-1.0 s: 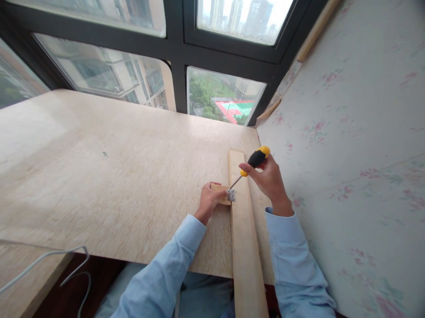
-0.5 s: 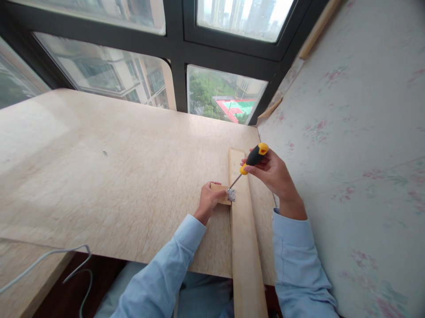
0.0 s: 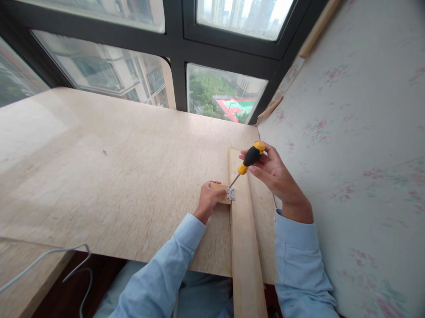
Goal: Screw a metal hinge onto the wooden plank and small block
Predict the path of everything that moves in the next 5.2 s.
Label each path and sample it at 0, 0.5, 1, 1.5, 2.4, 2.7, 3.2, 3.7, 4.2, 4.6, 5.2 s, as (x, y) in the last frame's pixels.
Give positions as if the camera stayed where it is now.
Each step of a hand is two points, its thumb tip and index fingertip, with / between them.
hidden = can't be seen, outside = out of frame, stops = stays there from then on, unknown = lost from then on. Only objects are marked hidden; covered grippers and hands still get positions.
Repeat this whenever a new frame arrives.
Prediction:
right hand: (250, 168)/(253, 145) (248, 171)/(253, 144) (247, 172)/(256, 142) (243, 171)/(255, 142) (249, 171)/(257, 142) (251, 172)/(260, 138) (249, 174)/(261, 137) (243, 171)/(260, 136) (240, 174)/(254, 139) (242, 168)/(255, 141) (246, 168)/(255, 151)

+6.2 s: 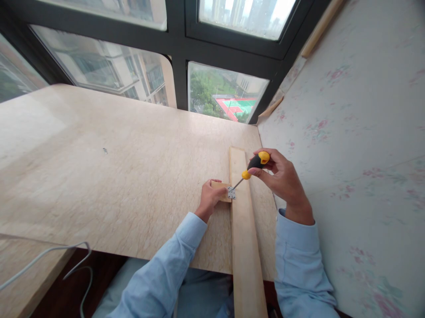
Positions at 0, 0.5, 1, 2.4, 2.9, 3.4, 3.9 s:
yellow and black screwdriver: (252, 168) (254, 171) (252, 170) (259, 172) (274, 182) (261, 198) (259, 200)
right hand: (249, 170)/(254, 156) (247, 171)/(261, 160) (256, 167)/(253, 159) (252, 164)/(271, 159) (264, 158)/(276, 166) (246, 182)/(255, 184) (246, 184)/(255, 185)

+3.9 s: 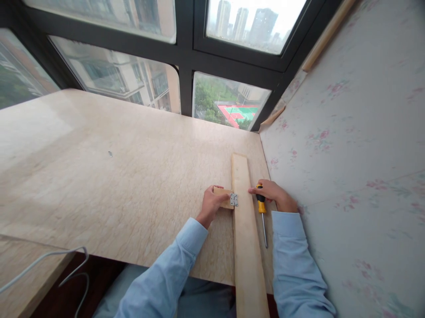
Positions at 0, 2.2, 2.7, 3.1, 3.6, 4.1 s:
yellow and black screwdriver: (262, 208) (259, 195) stops
small metal screw: (110, 153) (80, 164) (89, 165) (170, 179) (238, 202) (238, 205)
right hand: (249, 191)/(258, 192) (108, 166)/(110, 168) (123, 167)/(123, 164) (187, 176)/(190, 171) (239, 201)/(237, 197) (236, 203)/(230, 199)

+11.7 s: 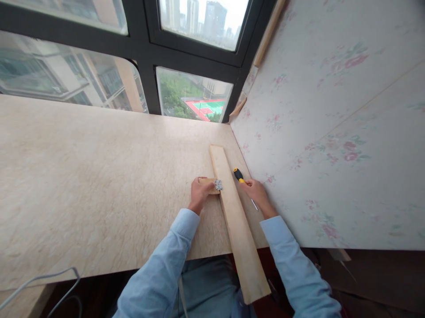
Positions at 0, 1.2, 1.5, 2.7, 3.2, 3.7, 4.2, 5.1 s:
yellow and black screwdriver: (243, 183) (253, 165) (247, 158) (241, 163) (240, 165) (241, 169) stops
right hand: (241, 184)/(243, 187) (254, 166)/(248, 161) (246, 160)/(242, 153) (238, 168)/(236, 160) (241, 170)/(236, 157) (238, 175)/(237, 155) (230, 176)/(232, 167) (232, 179)/(230, 169)

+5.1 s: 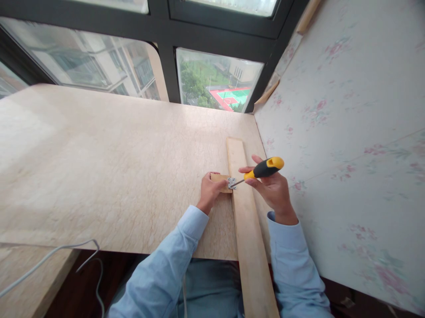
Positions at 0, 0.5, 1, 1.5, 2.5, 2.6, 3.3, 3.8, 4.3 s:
yellow and black screwdriver: (257, 172) (260, 177) (255, 171) (259, 175) (248, 171) (246, 172) (251, 175) (251, 173) (255, 173)
right hand: (246, 180)/(246, 168) (257, 182)/(260, 152) (256, 177)/(254, 155) (259, 179)/(257, 156) (246, 180)/(245, 164) (242, 180)/(246, 167) (241, 180)/(249, 164) (244, 180)/(249, 164) (255, 178)/(261, 151)

